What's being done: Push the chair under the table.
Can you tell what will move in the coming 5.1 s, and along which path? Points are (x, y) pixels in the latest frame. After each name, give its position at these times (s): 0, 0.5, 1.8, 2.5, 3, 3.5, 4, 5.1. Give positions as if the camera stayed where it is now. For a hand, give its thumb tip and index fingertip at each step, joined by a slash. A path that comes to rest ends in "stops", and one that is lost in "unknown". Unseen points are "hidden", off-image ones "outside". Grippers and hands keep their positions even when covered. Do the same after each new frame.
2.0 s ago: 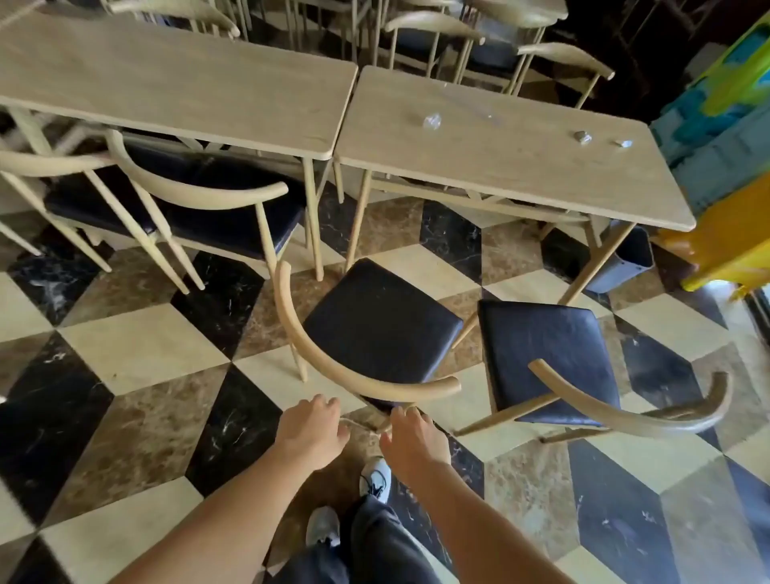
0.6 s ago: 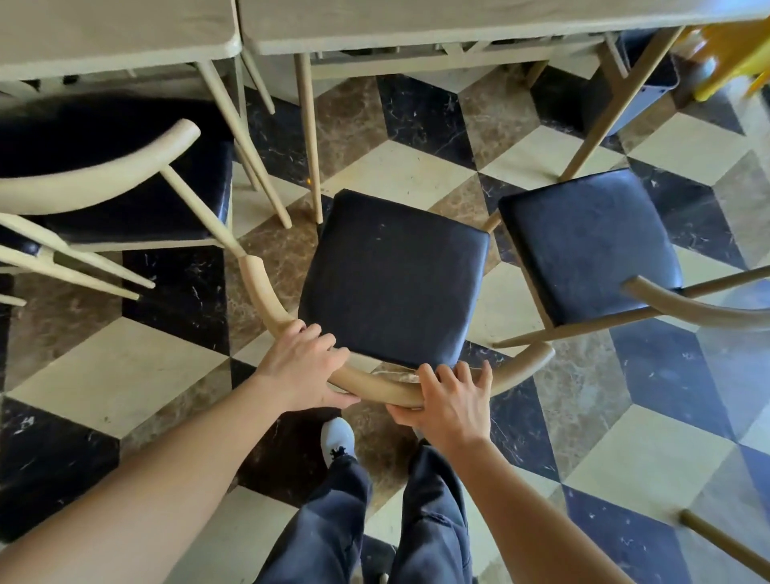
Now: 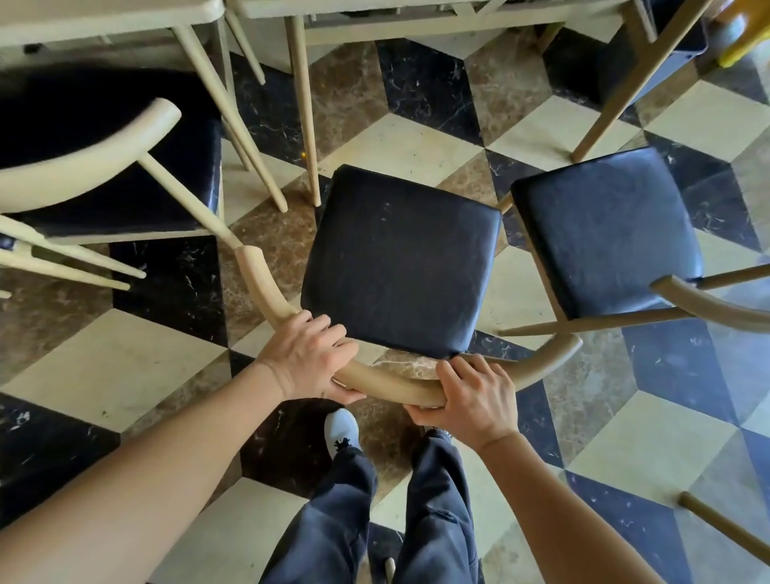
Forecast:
wooden chair with black seat: (401, 265) (408, 216) (431, 106) (433, 100) (426, 103) (409, 112) (403, 121) (395, 110)
left hand: (365, 384)/(332, 349) (378, 317)/(348, 286) (436, 158)/(402, 142) (444, 119)/(409, 108) (443, 113)/(409, 100) (434, 107)/(399, 95) (424, 106)/(387, 102) (442, 95)/(424, 85)
right hand: (412, 390)/(447, 381) (424, 331)/(457, 311) (479, 153)/(506, 151) (487, 108)/(510, 106) (486, 100)/(505, 99) (476, 95)/(494, 87) (463, 101)/(486, 95) (499, 96)/(497, 83)

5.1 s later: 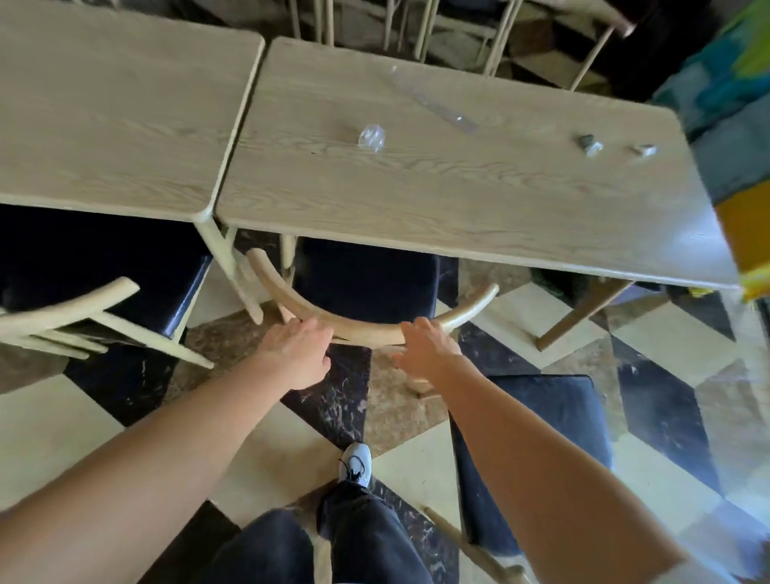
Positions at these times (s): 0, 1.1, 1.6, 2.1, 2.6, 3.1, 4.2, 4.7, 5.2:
wooden chair with black seat: (547, 440) (547, 440) (547, 440) (547, 440) (543, 463) (544, 464) (547, 401) (548, 366) (552, 344)
left hand: (332, 351)/(326, 334) outside outside outside outside outside (630, 538)/(579, 506) (618, 474)/(571, 447) (613, 430)/(564, 407)
right hand: (396, 351)/(404, 333) outside outside outside outside outside (673, 537)/(702, 524) (661, 472)/(679, 462) (642, 433)/(670, 427)

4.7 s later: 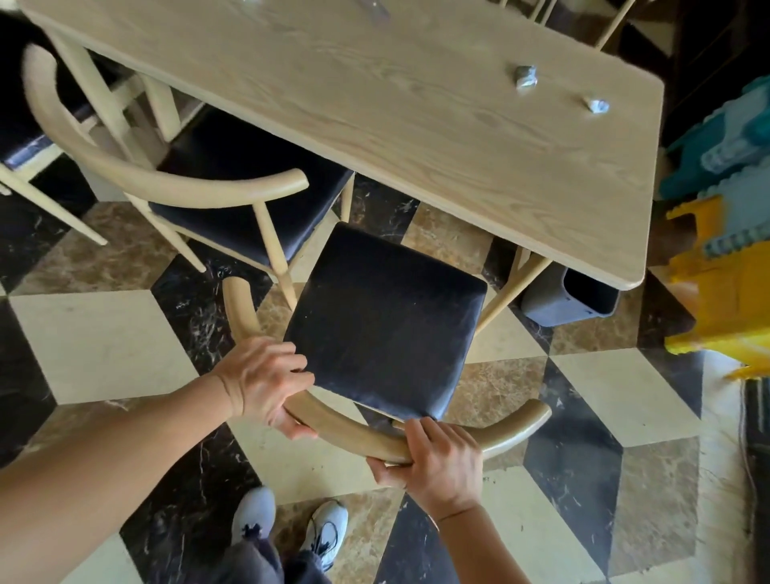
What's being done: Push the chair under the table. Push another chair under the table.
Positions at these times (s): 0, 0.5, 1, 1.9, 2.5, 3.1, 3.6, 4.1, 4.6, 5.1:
wooden chair with black seat: (385, 323) (398, 297) (411, 277) (422, 266) (425, 262) (433, 269) (433, 269) (433, 269) hidden hidden
left hand: (320, 426)/(293, 382) (339, 371)/(312, 336) (367, 332)/(340, 299) (396, 304)/(365, 273) (388, 298)/(359, 265) (368, 317)/(351, 305) (534, 443)/(512, 419) (755, 461)/(729, 435) outside outside
right hand: (374, 442)/(414, 444) (388, 395)/(428, 400) (412, 357)/(448, 364) (439, 323)/(475, 334) (432, 318)/(469, 325) (463, 358)/(473, 351) (685, 541)/(686, 537) outside outside outside

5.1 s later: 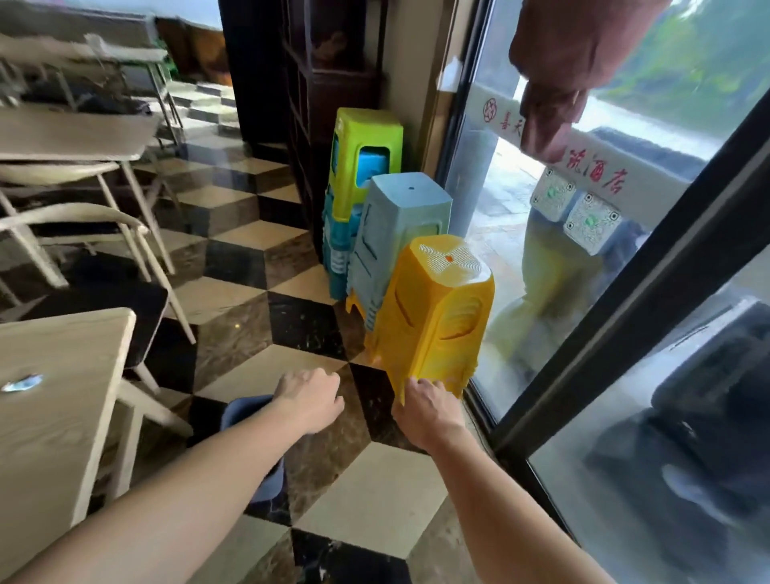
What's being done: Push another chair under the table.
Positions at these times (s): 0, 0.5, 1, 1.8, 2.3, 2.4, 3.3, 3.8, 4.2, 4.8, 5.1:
wooden chair with black seat: (96, 307) (96, 307) (96, 307) (96, 307) (96, 307) (96, 307) (96, 307) (96, 307) (89, 298) (86, 306) (77, 318)
left hand: (344, 388)/(329, 386) (368, 306)/(355, 309) (313, 234)/(304, 236) (243, 184)/(232, 192) (195, 187)/(191, 196) (185, 183)/(181, 191) (92, 196)/(97, 207) (92, 194)/(95, 203) (101, 207)/(111, 220) (101, 214)/(114, 225) (92, 221)/(106, 231)
right hand: (397, 394)/(408, 387) (397, 312)/(403, 314) (343, 234)/(347, 234) (253, 171)/(255, 173) (217, 169)/(219, 172) (204, 163)/(206, 166) (73, 175)/(71, 178) (63, 184)/(55, 189) (84, 203)/(73, 213) (78, 209)/(70, 222) (70, 219)/(60, 232)

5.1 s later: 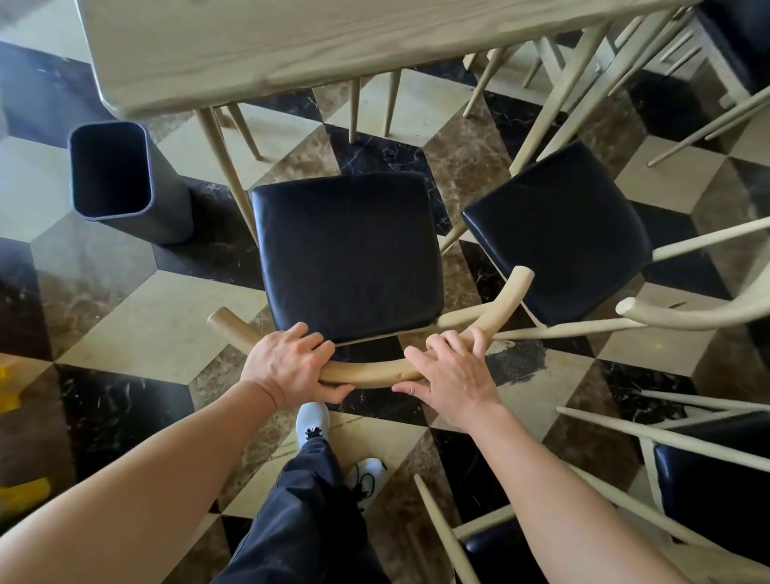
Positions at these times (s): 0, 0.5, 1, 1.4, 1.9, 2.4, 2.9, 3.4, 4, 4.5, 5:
wooden chair with black seat: (349, 255) (344, 226) (340, 205) (340, 199) (339, 198) (337, 187) (339, 188) (338, 186) (332, 177) (332, 160) (332, 160)
left hand: (351, 381)/(314, 363) (339, 319)/(303, 304) (330, 278)/(295, 267) (334, 265)/(302, 252) (334, 252)/(302, 237) (330, 209)/(294, 201) (337, 198)/(298, 190) (332, 199)/(294, 189) (337, 191)/(308, 187) (482, 142)/(468, 140) (586, 156)/(569, 160)
right hand: (397, 376)/(416, 356) (383, 317)/(410, 301) (372, 276)/(399, 263) (373, 259)/(400, 244) (375, 240)/(399, 224) (368, 201)/(393, 184) (375, 190)/(398, 172) (371, 189)/(396, 176) (378, 188)/(395, 177) (540, 144)/(543, 145) (680, 186)/(679, 187)

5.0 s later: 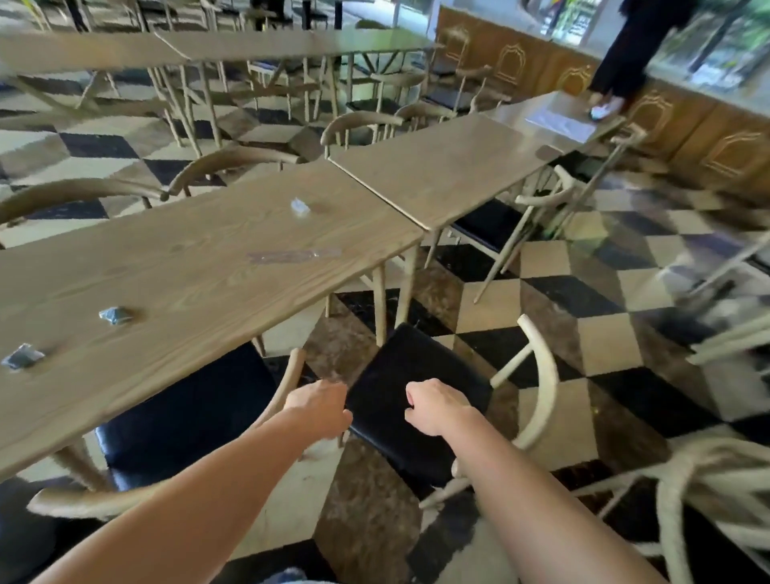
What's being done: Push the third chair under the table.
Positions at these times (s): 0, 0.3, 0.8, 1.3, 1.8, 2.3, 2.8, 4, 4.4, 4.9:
wooden chair with black seat: (415, 397) (415, 397) (415, 397) (415, 397) (417, 398) (409, 385) (378, 363) (357, 343) stops
left hand: (344, 408)/(335, 413) (407, 419)/(398, 413) (497, 413)/(483, 409) (539, 440)/(520, 430) (540, 436)/(518, 430) (528, 403)/(505, 414) (456, 380)/(434, 386) (403, 363)/(374, 369) (396, 349)/(372, 353) (396, 344)/(373, 351)
right hand: (406, 406)/(411, 401) (470, 453)/(475, 454) (547, 439)/(542, 432) (565, 410)/(546, 389) (552, 413)/(537, 402) (538, 399)/(528, 381) (467, 378)/(464, 364) (434, 354)/(433, 344) (427, 336)/(426, 328) (425, 331)/(425, 325)

